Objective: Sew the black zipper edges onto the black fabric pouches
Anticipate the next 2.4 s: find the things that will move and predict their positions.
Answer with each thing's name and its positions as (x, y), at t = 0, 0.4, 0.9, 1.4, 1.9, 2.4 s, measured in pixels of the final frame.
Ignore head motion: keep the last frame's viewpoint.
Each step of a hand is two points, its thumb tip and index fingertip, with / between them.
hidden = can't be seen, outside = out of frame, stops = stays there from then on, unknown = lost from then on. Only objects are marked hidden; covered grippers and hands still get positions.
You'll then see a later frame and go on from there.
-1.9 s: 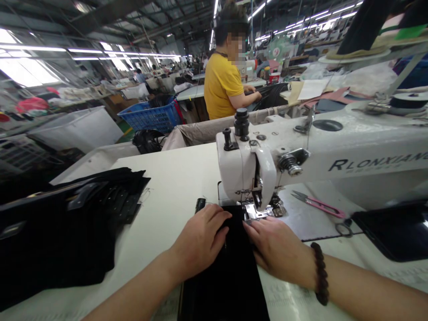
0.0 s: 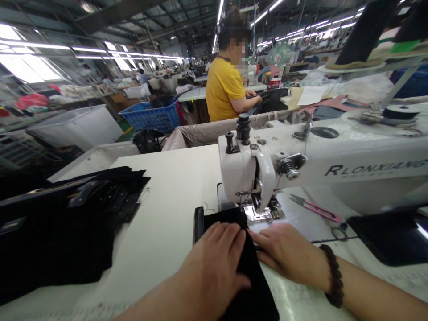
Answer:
black zippered fabric pouch: (234, 263) (223, 263) (229, 271) (236, 273) (227, 272) (226, 275)
left hand: (242, 264)/(246, 241) (233, 318)/(242, 309) (236, 320)/outside (228, 318)/(231, 305) outside/(241, 310) outside/(248, 316)
right hand: (257, 255)/(249, 239) outside/(259, 306) (264, 318)/(253, 300) (265, 307)/(246, 299) outside outside

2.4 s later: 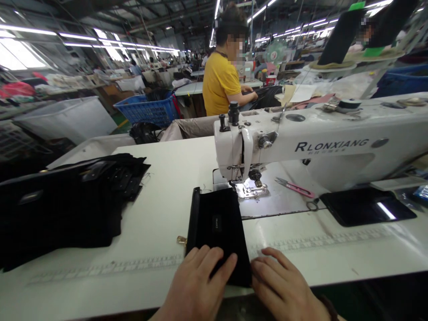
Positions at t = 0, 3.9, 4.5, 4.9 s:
black zippered fabric pouch: (218, 232) (217, 221) (215, 208) (216, 210)
left hand: (220, 271)/(234, 257) (229, 217)/(239, 207) (228, 244)/(235, 230) (229, 243)/(239, 237)

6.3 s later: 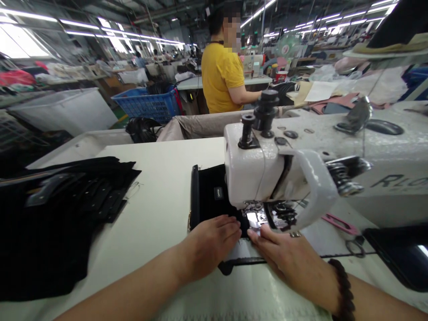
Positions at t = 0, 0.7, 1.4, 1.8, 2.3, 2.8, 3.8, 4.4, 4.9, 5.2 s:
black zippered fabric pouch: (214, 198) (211, 188) (208, 180) (214, 260) (210, 258) (208, 260) (203, 264) (204, 261) (202, 243) (200, 232)
left hand: (234, 243)/(243, 234) (231, 220)/(238, 215) (225, 208)/(229, 207) (232, 301)/(244, 278) (235, 263)/(236, 262) (243, 263)/(249, 241) (255, 313)/(253, 264) (255, 297)/(257, 273) (242, 269)/(252, 249) (243, 251)/(248, 238)
right hand: (263, 242)/(249, 236) (263, 238)/(250, 240) (261, 240)/(250, 239) (262, 254)/(254, 250) (266, 263)/(257, 260) (270, 262)/(259, 263) (288, 302)/(279, 287) (274, 298)/(269, 298) (260, 264)/(259, 266) (259, 244)/(253, 245)

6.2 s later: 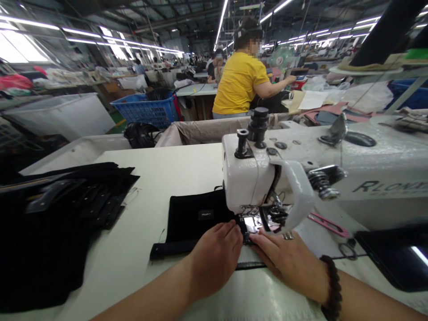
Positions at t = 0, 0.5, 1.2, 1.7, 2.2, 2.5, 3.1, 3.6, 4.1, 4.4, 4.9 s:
black zippered fabric pouch: (199, 223) (200, 223) (200, 224) (200, 222) (200, 223) (200, 223) (201, 221) (201, 221) (201, 218) (202, 216) (202, 210)
left hand: (238, 246)/(245, 236) (236, 247)/(244, 236) (238, 244)/(245, 236) (241, 240)/(245, 234) (237, 242)/(241, 240) (239, 237)/(240, 234) (238, 247)/(240, 240) (237, 247)/(240, 240) (238, 245)/(238, 238) (236, 242)/(239, 236) (234, 231)/(239, 229)
right hand: (261, 239)/(253, 243) (263, 238)/(254, 242) (257, 237)/(254, 230) (270, 258)/(289, 264) (262, 233)/(253, 233) (264, 230)/(253, 238) (263, 234)/(253, 235) (268, 237)/(257, 246) (264, 233)/(254, 242) (263, 230)/(252, 238) (260, 223)/(247, 228)

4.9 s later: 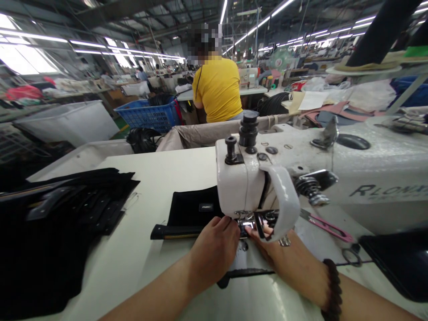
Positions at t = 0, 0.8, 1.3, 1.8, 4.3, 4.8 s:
black zippered fabric pouch: (200, 215) (199, 214) (200, 214) (199, 216) (175, 167) (175, 167)
black zippered fabric pouch: (29, 239) (29, 239) (29, 239) (29, 239) outside hidden
left hand: (233, 236)/(238, 234) (234, 234)/(238, 232) (235, 234)/(238, 231) (234, 237)/(238, 236) outside unknown

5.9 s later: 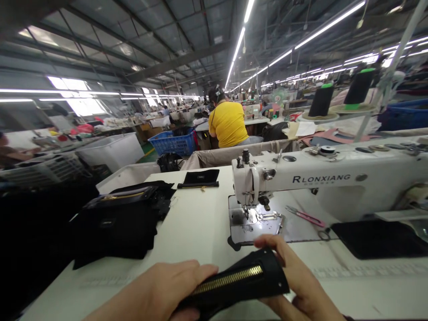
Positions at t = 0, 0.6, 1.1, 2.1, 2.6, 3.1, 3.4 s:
black zippered fabric pouch: (234, 285) (217, 275) (220, 274) (221, 275) (220, 271) (220, 265) (222, 256)
left hand: (192, 304)/(218, 278) (239, 247)/(240, 247) (238, 237)/(240, 240) (239, 236)/(237, 240) (237, 232)/(233, 236) (238, 229)/(234, 232) (240, 226)/(239, 229)
right hand: (259, 290)/(247, 285) (237, 260)/(252, 271) (245, 269)/(265, 282) (245, 266)/(266, 277) (248, 259)/(257, 269) (253, 250)/(241, 250) (256, 243)/(247, 242)

